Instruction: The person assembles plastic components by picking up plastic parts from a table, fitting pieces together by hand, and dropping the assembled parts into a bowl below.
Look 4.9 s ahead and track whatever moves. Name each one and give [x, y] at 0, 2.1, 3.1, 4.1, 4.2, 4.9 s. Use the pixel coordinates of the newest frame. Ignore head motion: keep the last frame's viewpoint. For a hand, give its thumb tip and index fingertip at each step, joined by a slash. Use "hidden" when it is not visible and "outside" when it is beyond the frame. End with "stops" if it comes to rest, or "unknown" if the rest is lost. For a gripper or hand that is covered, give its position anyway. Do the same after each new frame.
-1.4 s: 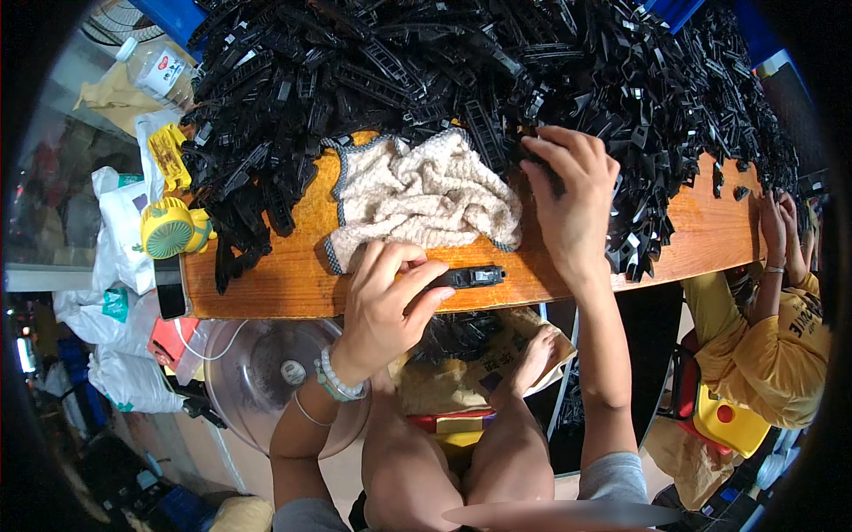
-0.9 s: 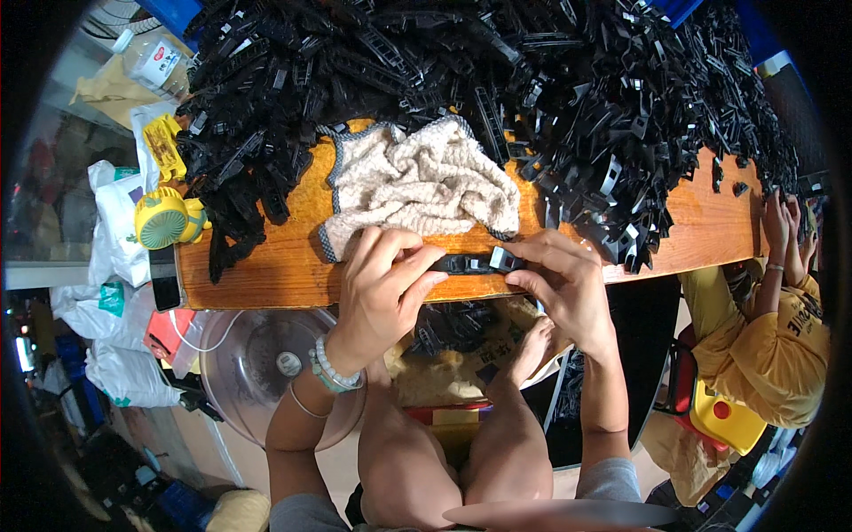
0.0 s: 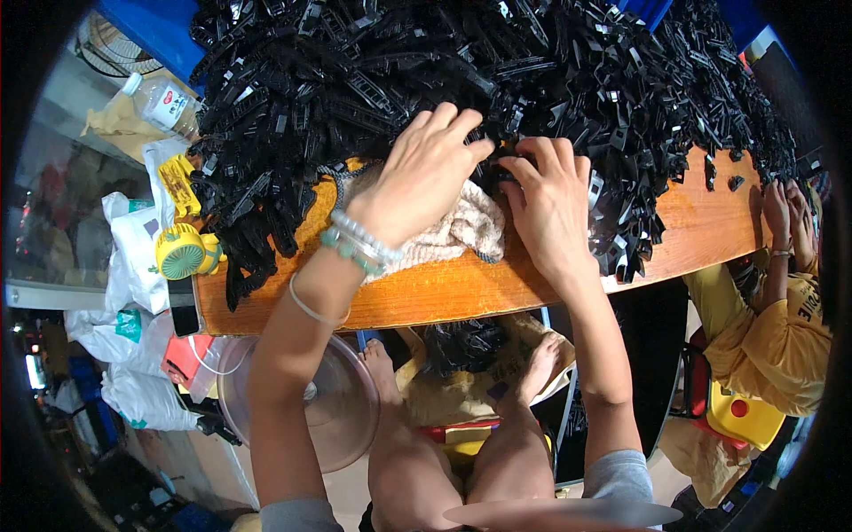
cream knitted cloth: [433, 223] [433, 223] [433, 223] [433, 223] [433, 223] [436, 192]
small black plastic clip: hidden [542, 230] [482, 289] [469, 290] [466, 287] hidden
left hand: [458, 157]/[483, 136] [476, 160]/[487, 150] [425, 298]/[424, 281] [441, 297]/[440, 279] [443, 298]/[442, 279] [431, 222]/[426, 196]
right hand: [515, 187]/[514, 159] [541, 240]/[552, 229] [483, 302]/[483, 273] [475, 303]/[481, 277] [468, 304]/[475, 278] [538, 226]/[543, 213]

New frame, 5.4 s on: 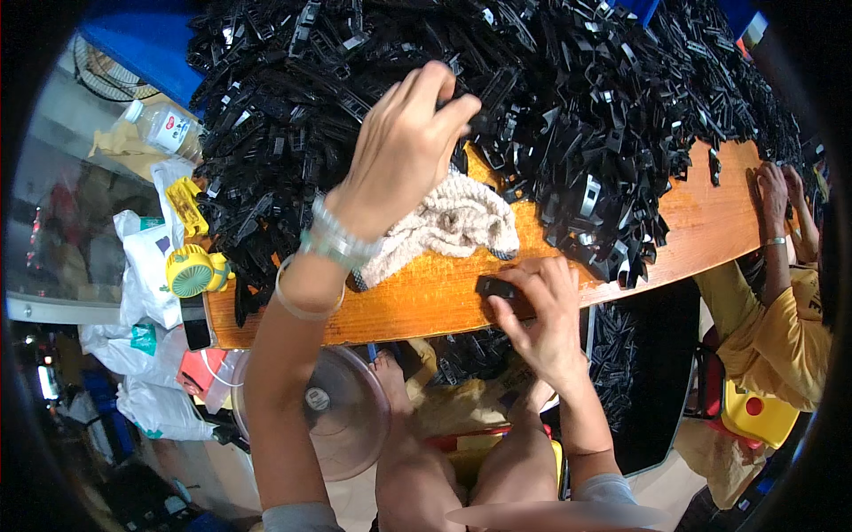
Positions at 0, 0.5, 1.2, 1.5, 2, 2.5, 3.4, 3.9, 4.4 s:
small black plastic clip: [497, 287] [480, 297] [471, 291] [455, 302] hidden hidden hidden hidden hidden
small black plastic clip: hidden hidden hidden hidden [521, 202] [485, 265] [470, 302] hidden hidden
left hand: [452, 138]/[469, 108] [430, 319]/[422, 293] [430, 313]/[424, 292] [434, 312]/[428, 292] [480, 194]/[475, 158] [436, 312]/[434, 289] [437, 313]/[438, 295] [444, 221]/[444, 201] [487, 109]/[476, 101]
right hand: [498, 300]/[505, 274] [479, 311]/[479, 281] [479, 306]/[476, 279] [466, 311]/[462, 286] [525, 231]/[521, 208] [486, 282]/[485, 249] [482, 317]/[476, 288] [544, 235]/[545, 223] [510, 218]/[515, 204]

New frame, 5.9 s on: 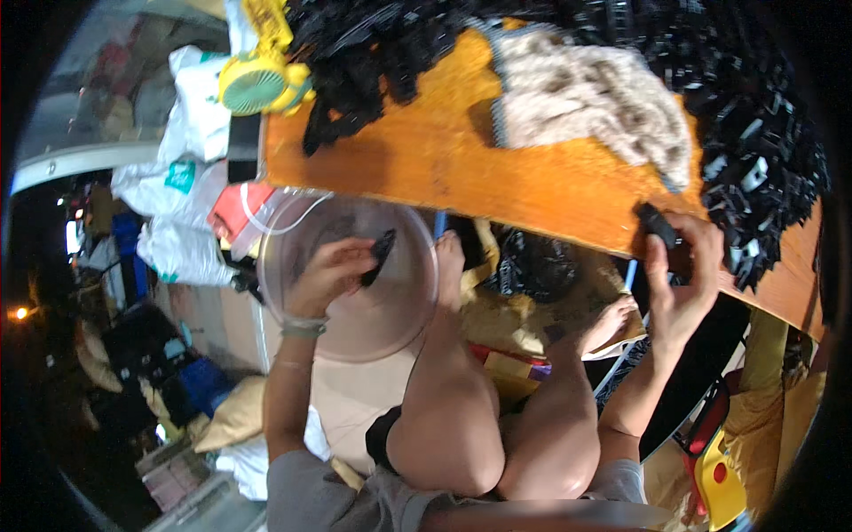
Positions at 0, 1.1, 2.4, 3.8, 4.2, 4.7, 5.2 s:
long black plastic base: [377, 258] [578, 187] hidden hidden hidden hidden hidden
long black plastic base: hidden hidden hidden [378, 274] [517, 247] [557, 226] [567, 257]
small black plastic clip: hidden hidden hidden [658, 200] [639, 212] [596, 242] [580, 264]
left hand: [369, 269]/[366, 246] [558, 204]/[570, 166] [611, 94]/[634, 78] [379, 283]/[370, 274] [507, 264]/[509, 218] [549, 233]/[553, 211] [556, 267]/[561, 216]
right hand: [649, 235]/[667, 222] [640, 243]/[657, 221] [669, 102]/[671, 93] [663, 217]/[665, 187] [632, 232]/[652, 195] [601, 265]/[609, 229] [581, 284]/[590, 245]

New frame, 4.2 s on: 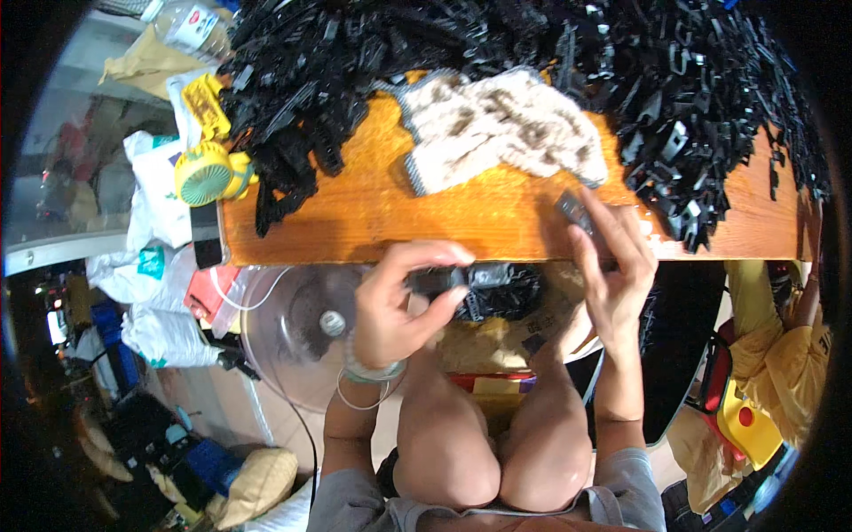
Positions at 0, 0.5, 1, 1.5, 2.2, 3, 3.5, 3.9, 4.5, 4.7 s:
cream knitted cloth: [495, 128] [495, 128] [495, 128] [495, 128] [495, 128] [495, 128] [495, 128] [535, 120] [478, 113] [466, 118]
long black plastic base: [463, 277] [498, 247] [514, 273] hidden hidden hidden hidden hidden hidden hidden
small black plastic clip: [575, 213] [539, 252] [528, 276] hidden hidden hidden hidden hidden hidden hidden
long black plastic base: hidden hidden hidden hidden [529, 192] [533, 230] [534, 234] hidden hidden hidden
small black plastic clip: hidden hidden hidden hidden [605, 96] [574, 243] [550, 238] hidden hidden hidden
left hand: [458, 293]/[449, 252] [492, 256]/[491, 235] [505, 285]/[499, 237] [557, 59]/[531, 39] [518, 197]/[519, 173] [514, 238]/[509, 217] [524, 252]/[521, 226] [588, 180]/[584, 131] [480, 128]/[487, 101] [553, 73]/[571, 52]
right hand: [572, 233]/[584, 193] [549, 272]/[548, 237] [534, 294]/[533, 256] [612, 151]/[624, 135] [596, 118]/[603, 102] [569, 262]/[577, 227] [553, 258]/[556, 226] [595, 259]/[608, 229] [638, 183]/[649, 171] [628, 200]/[644, 193]

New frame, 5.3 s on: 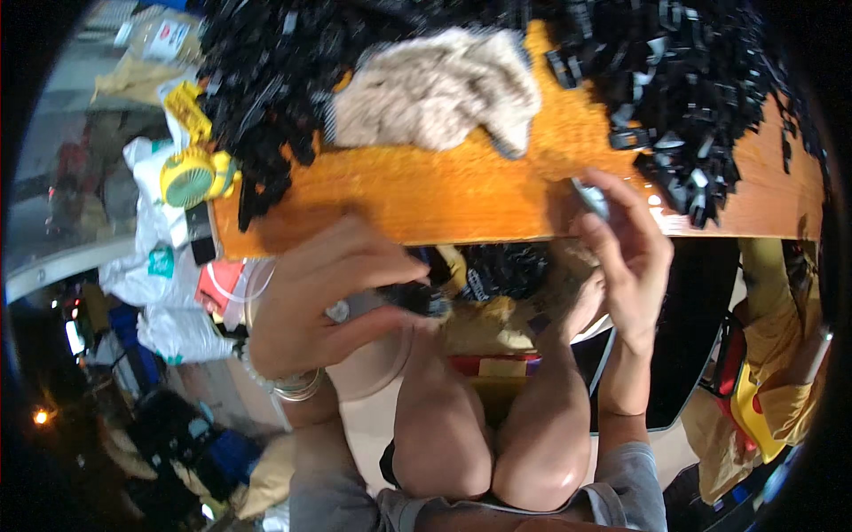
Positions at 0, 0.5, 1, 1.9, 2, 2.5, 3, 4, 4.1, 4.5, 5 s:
long black plastic base: [410, 298] [349, 324] [428, 230] [448, 215] [445, 217] hidden hidden hidden hidden hidden hidden
small black plastic clip: [591, 198] [599, 185] [569, 196] [495, 213] [493, 216] hidden hidden hidden hidden hidden hidden
long black plastic base: hidden hidden hidden hidden hidden hidden [572, 48] [496, 200] [494, 200] [502, 198] hidden
small black plastic clip: hidden hidden hidden hidden hidden hidden [580, 138] [558, 203] [548, 202] [539, 204] hidden
left hand: [410, 315]/[411, 260] [348, 335]/[338, 322] [419, 241]/[410, 231] [424, 230]/[411, 201] [420, 227]/[410, 202] [450, 191]/[443, 154] [562, 66]/[544, 51] [494, 211]/[482, 188] [491, 211]/[481, 186] [489, 210]/[485, 187] [527, 145]/[512, 101]
right hand: [583, 215]/[584, 169] [608, 203]/[596, 164] [568, 215]/[575, 178] [504, 237]/[503, 196] [504, 238]/[501, 196] [525, 254]/[519, 225] [586, 167]/[600, 149] [561, 217]/[560, 172] [554, 222]/[552, 179] [551, 220]/[547, 183] [587, 222]/[569, 176]

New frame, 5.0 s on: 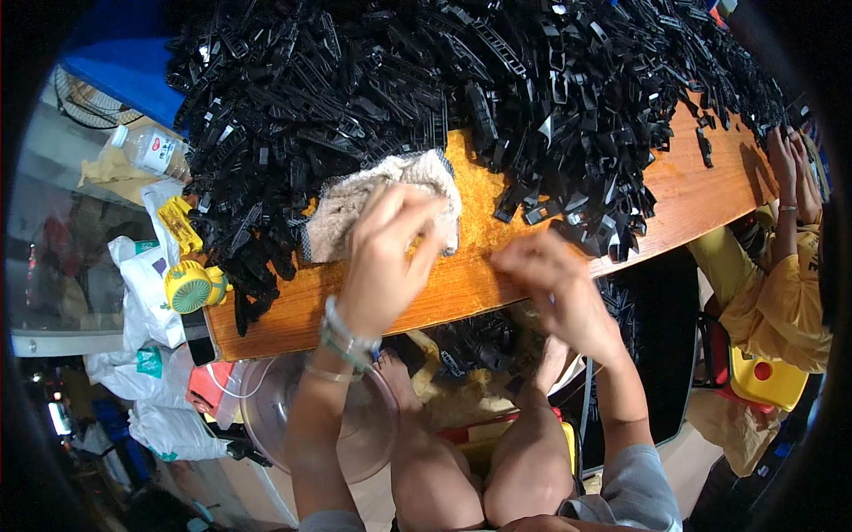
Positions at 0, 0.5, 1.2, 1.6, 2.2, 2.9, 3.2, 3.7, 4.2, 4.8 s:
long black plastic base: hidden [467, 105] [379, 278] [455, 285] [453, 281] hidden hidden hidden hidden hidden
small black plastic clip: hidden hidden [521, 258] [500, 283] [472, 280] hidden hidden hidden hidden hidden
long black plastic base: hidden hidden hidden hidden hidden [438, 112] [441, 275] [449, 289] [457, 329] hidden
small black plastic clip: hidden hidden hidden hidden hidden [523, 237] [545, 245] [478, 284] [471, 324] hidden
small black plastic clip: hidden hidden hidden hidden hidden hidden hidden [548, 227] [548, 227] [527, 243]
left hand: [459, 237]/[443, 205] [480, 119]/[456, 131] [373, 283]/[361, 266] [438, 293]/[426, 278] [441, 289]/[433, 273] [440, 129]/[424, 134] [428, 270]/[425, 266] [431, 302]/[427, 285] [427, 299]/[418, 268] [489, 148]/[480, 137]
right hand: [523, 283]/[498, 252] [525, 218]/[522, 198] [525, 274]/[530, 246] [506, 302]/[506, 276] [481, 295]/[480, 266] [528, 249]/[531, 225] [562, 243]/[543, 214] [491, 289]/[483, 263] [483, 322]/[465, 298] [506, 264]/[510, 233]

